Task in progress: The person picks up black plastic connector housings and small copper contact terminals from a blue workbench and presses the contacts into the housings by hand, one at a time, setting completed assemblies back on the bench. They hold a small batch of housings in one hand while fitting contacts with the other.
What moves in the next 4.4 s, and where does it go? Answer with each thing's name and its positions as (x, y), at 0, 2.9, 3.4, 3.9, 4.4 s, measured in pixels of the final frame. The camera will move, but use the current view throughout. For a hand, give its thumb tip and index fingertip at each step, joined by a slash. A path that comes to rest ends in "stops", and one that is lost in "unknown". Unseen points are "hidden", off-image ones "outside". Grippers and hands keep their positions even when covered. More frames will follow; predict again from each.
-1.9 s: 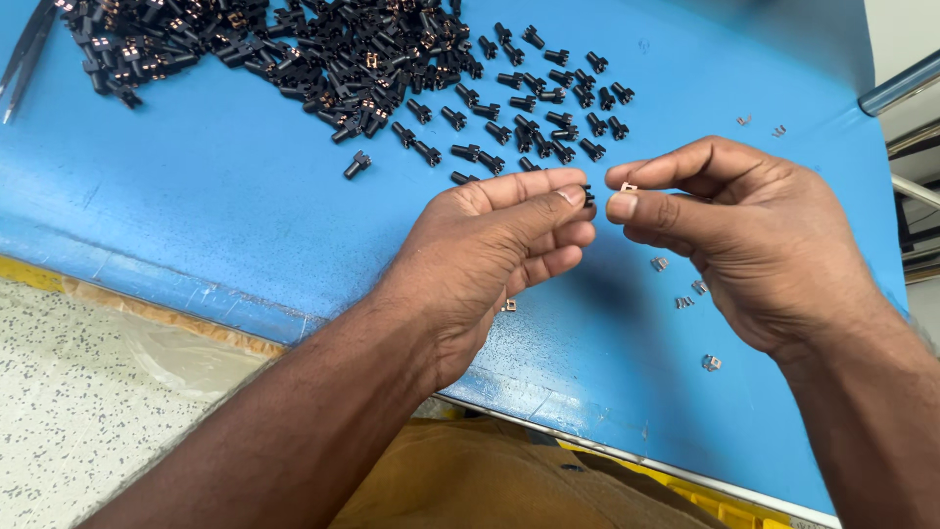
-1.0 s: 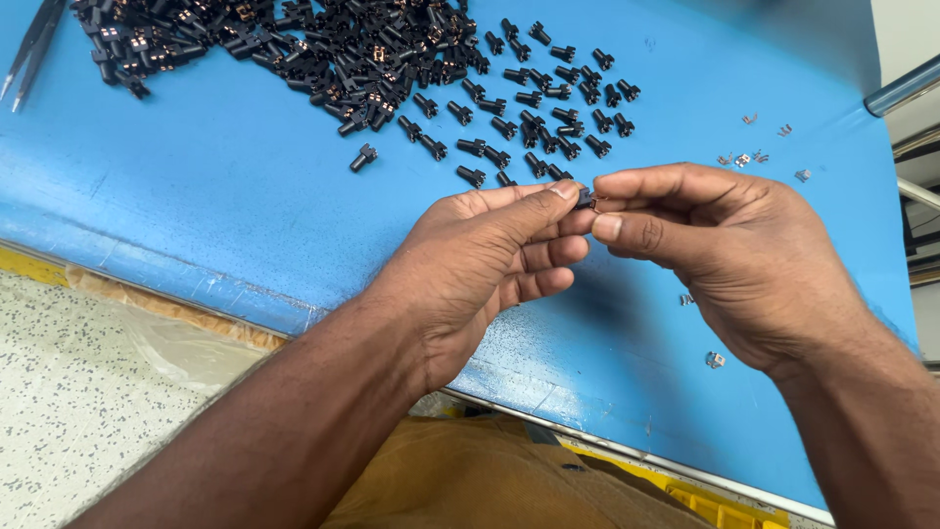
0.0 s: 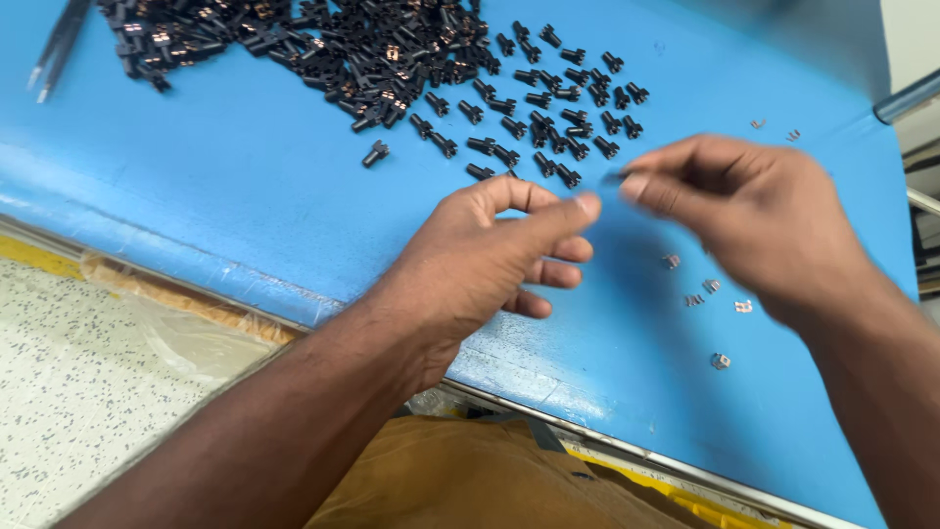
black connector housing: (617, 178) (663, 82) stops
handful of black connector housings: hidden hidden (574, 282) (598, 271) (634, 266)
black connector housing: hidden hidden hidden (699, 243) (775, 233)
right hand: (642, 201)/(638, 191) (693, 377)/(701, 359) (667, 348)/(658, 325) (674, 344)/(662, 330) (677, 345)/(668, 327)

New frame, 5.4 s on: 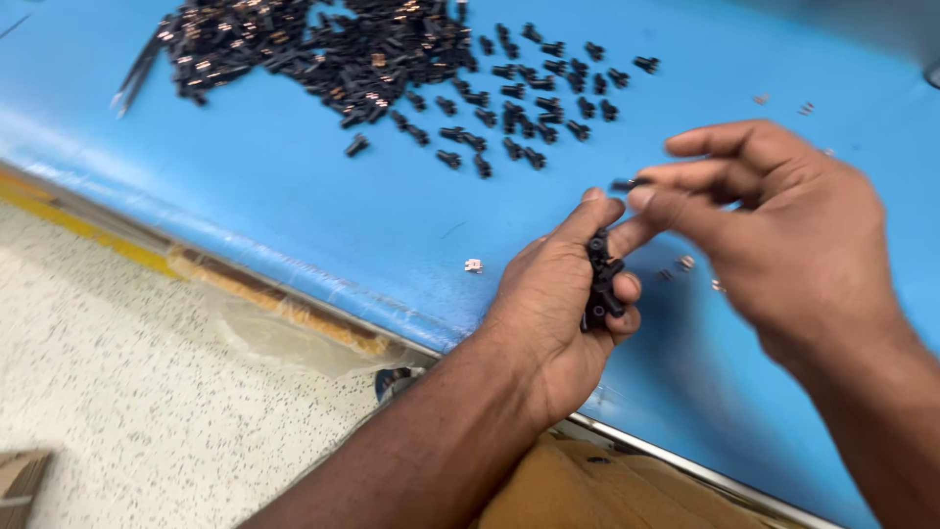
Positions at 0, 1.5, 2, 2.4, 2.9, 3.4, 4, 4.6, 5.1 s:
handful of black connector housings: (601, 282) (545, 274) (547, 276) (539, 283) (509, 249) (561, 245) (564, 259) (577, 269) (568, 264)
black connector housing: (629, 184) (560, 193) (560, 200) (605, 144) (592, 140) stops
black connector housing: hidden hidden hidden hidden (485, 199) (559, 182) (584, 185) (597, 184) (587, 167)
copper contact terminal: hidden hidden hidden hidden (702, 186) (687, 183) (664, 187) hidden hidden
left hand: (589, 194)/(615, 216) (550, 180)/(570, 191) (559, 193)/(574, 203) (528, 213)/(560, 227) (503, 169)/(540, 181) (582, 171)/(595, 185) (599, 165)/(601, 185) (603, 184)/(608, 194) (569, 214)/(610, 205)
right hand: (648, 203)/(669, 162) (612, 194)/(616, 166) (591, 219)/(603, 175) (621, 151)/(637, 133) (720, 164)/(731, 150) (697, 197)/(707, 179) (666, 197)/(704, 144) (627, 209)/(662, 157) (612, 177)/(625, 151)

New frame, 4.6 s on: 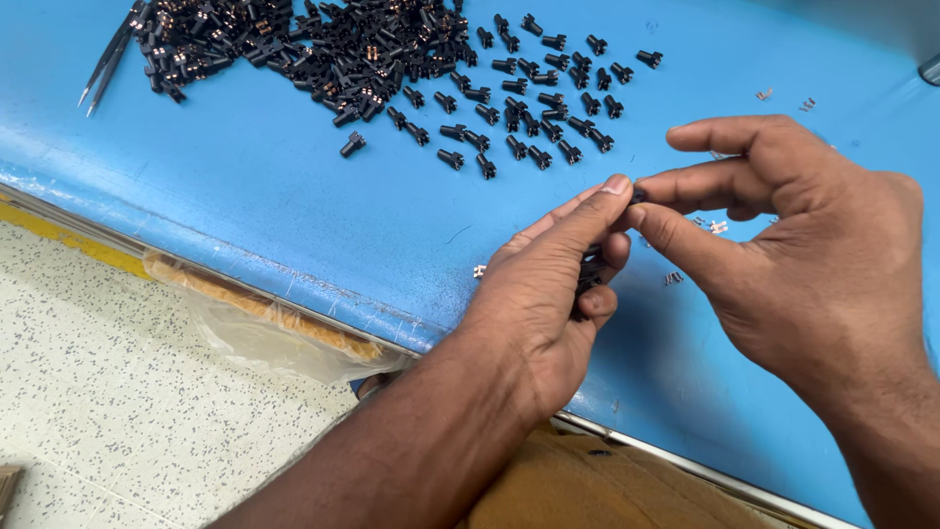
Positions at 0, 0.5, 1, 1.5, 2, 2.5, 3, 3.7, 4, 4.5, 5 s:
black connector housing: (636, 194) (599, 168) stops
black connector housing: hidden hidden (608, 220) (609, 218) (662, 193) (656, 173) (649, 177) (620, 131) stops
black connector housing: hidden hidden hidden hidden hidden hidden hidden (617, 242) (601, 250) (624, 235) (642, 172)
copper contact terminal: (764, 94) (764, 94) (765, 97) (748, 120) (717, 166) (652, 177) hidden hidden hidden hidden hidden
copper contact terminal: hidden hidden hidden hidden hidden hidden hidden hidden (731, 135) (731, 114) (663, 177)
left hand: (617, 186)/(619, 195) (579, 216)/(620, 206) (603, 181)/(628, 205) (600, 204)/(618, 212) (632, 176)/(630, 195) (631, 150)/(630, 182) (626, 156)/(616, 190) (600, 205)/(619, 212) (573, 232)/(609, 207) (605, 202)/(624, 198) (623, 183)/(633, 173)
right hand: (642, 212)/(679, 158) (616, 175)/(628, 148) (768, 99)/(785, 80) (769, 80)/(777, 77) (736, 182)/(769, 164) (677, 193)/(711, 164) (660, 193)/(684, 172) (641, 136)/(660, 125) (753, 122)/(772, 108) (743, 110)/(752, 112) (704, 159)/(711, 152)

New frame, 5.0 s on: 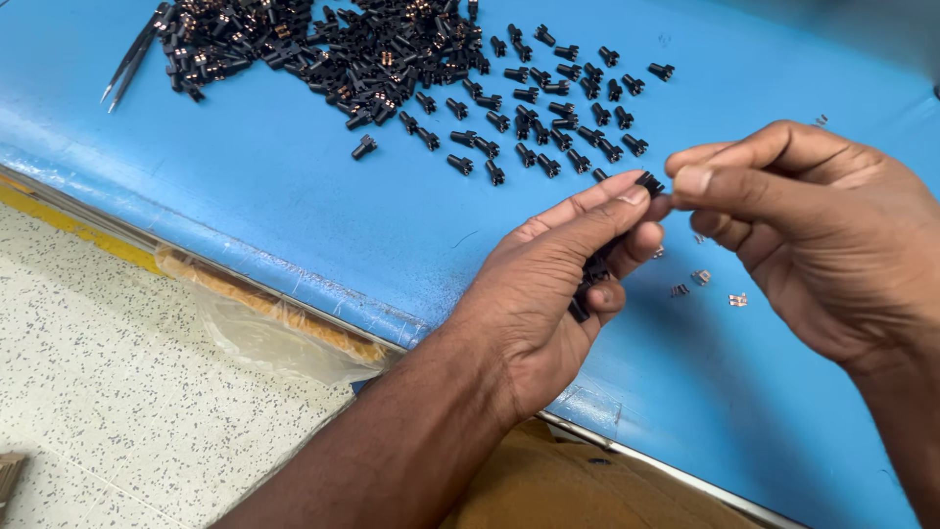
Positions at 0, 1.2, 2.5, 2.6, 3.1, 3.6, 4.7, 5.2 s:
handful of black connector housings: (592, 276) (489, 258) (576, 250) (589, 250) (585, 258) (604, 259) (534, 300) (528, 248)
black connector housing: (649, 184) hidden (526, 196) stops
black connector housing: hidden hidden (583, 191) (596, 187) (623, 187) (656, 156) (586, 168) (571, 176)
copper contact terminal: hidden hidden hidden (656, 162) (683, 166) (680, 145) hidden hidden
left hand: (630, 194)/(641, 185) (505, 184)/(524, 154) (567, 170)/(605, 164) (583, 162)/(619, 162) (597, 161)/(612, 179) (632, 147)/(646, 168) (536, 225)/(558, 238) (537, 190)/(551, 194)
right hand: (712, 173)/(720, 166) (552, 206)/(558, 185) (775, 113)/(766, 98) (701, 162)/(689, 145) (706, 172)/(717, 161) (716, 165)/(736, 154) (615, 187)/(615, 171) (705, 154)/(716, 139)

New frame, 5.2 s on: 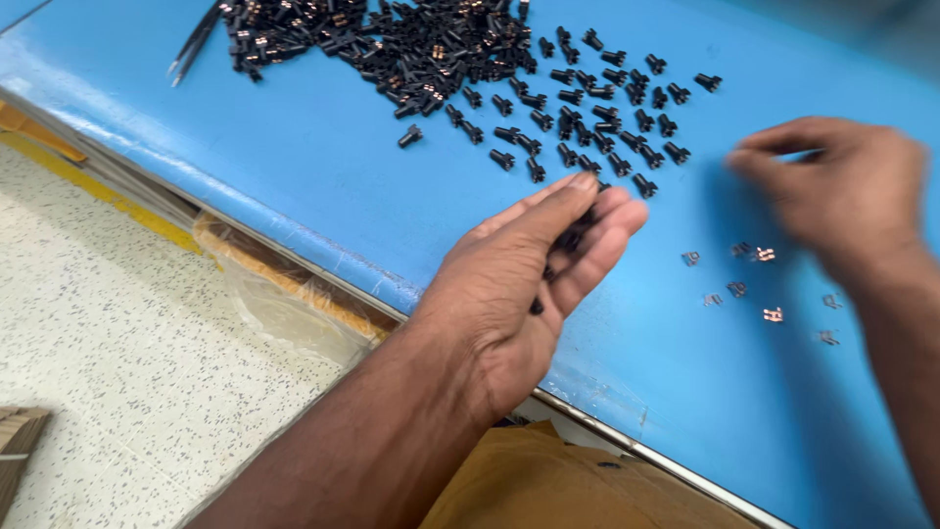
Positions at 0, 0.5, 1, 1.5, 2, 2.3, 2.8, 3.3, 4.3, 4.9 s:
handful of black connector housings: (566, 247) (587, 279) (581, 280) (582, 290) (490, 288) (458, 236) (579, 260) (587, 262) (621, 239) (572, 287)
black connector housing: hidden (608, 259) (644, 190) (648, 200) (518, 191) (517, 194) stops
black connector housing: hidden hidden hidden hidden hidden hidden (617, 221) (616, 226) (650, 186) (673, 178)
copper contact terminal: hidden (804, 171) (699, 145) hidden hidden hidden hidden hidden hidden hidden
left hand: (581, 190)/(592, 196) (626, 221)/(623, 212) (616, 180)/(625, 208) (623, 194)/(626, 225) (505, 193)/(504, 221) (466, 163)/(482, 168) (605, 202)/(616, 197) (600, 207)/(613, 208) (619, 172)/(647, 160) (569, 237)/(595, 239)
right hand: (744, 170)/(757, 156) (820, 163)/(827, 163) (736, 164)/(737, 118) (670, 212)/(659, 173) (533, 212)/(538, 190) (700, 161)/(713, 141) (810, 180)/(812, 175) (859, 153)/(864, 158) (666, 207)/(676, 181) (683, 191)/(690, 175)

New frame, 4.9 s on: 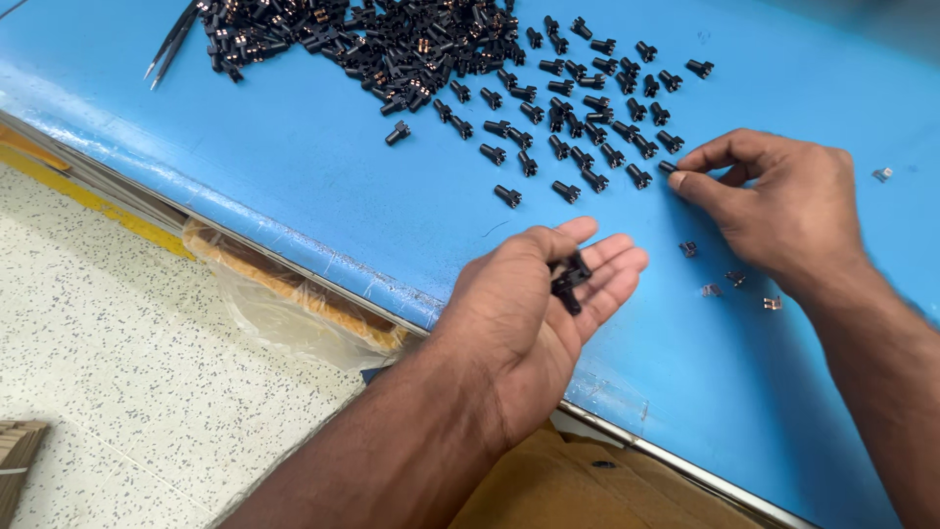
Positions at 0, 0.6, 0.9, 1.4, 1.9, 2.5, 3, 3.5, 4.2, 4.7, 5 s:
handful of black connector housings: (568, 282) (595, 280) (606, 299) (591, 292) (604, 279) (618, 263) (611, 277) (605, 289) (597, 257) (592, 254) (600, 257)
black connector housing: hidden hidden (682, 209) (690, 194) (693, 247) (700, 123) stops
black connector housing: hidden hidden hidden hidden hidden (623, 245) (619, 254) (616, 263) (645, 181) (652, 172) (665, 173)
copper contact terminal: (782, 170) (782, 170) (782, 170) (681, 208) hidden hidden hidden hidden hidden hidden hidden
copper contact terminal: (763, 168) (763, 168) (763, 168) (763, 168) (763, 168) (763, 168) (763, 168) (765, 168) (700, 154) (659, 168) (676, 168)
left hand: (564, 231)/(591, 232) (635, 207)/(650, 213) (661, 225)/(674, 227) (654, 218)/(666, 213) (668, 258)/(657, 244) (626, 202)/(655, 218) (636, 242)/(633, 256) (611, 240)/(631, 239) (635, 150)/(642, 199) (633, 149)/(646, 183) (640, 154)/(651, 185)
right hand: (679, 180)/(685, 163) (808, 176)/(795, 156) (802, 176)/(795, 159) (708, 224)/(681, 200) (710, 262)/(698, 240) (732, 122)/(747, 111) (778, 183)/(774, 164) (774, 188)/(776, 164) (721, 175)/(713, 142) (683, 191)/(673, 163) (694, 188)/(685, 159)

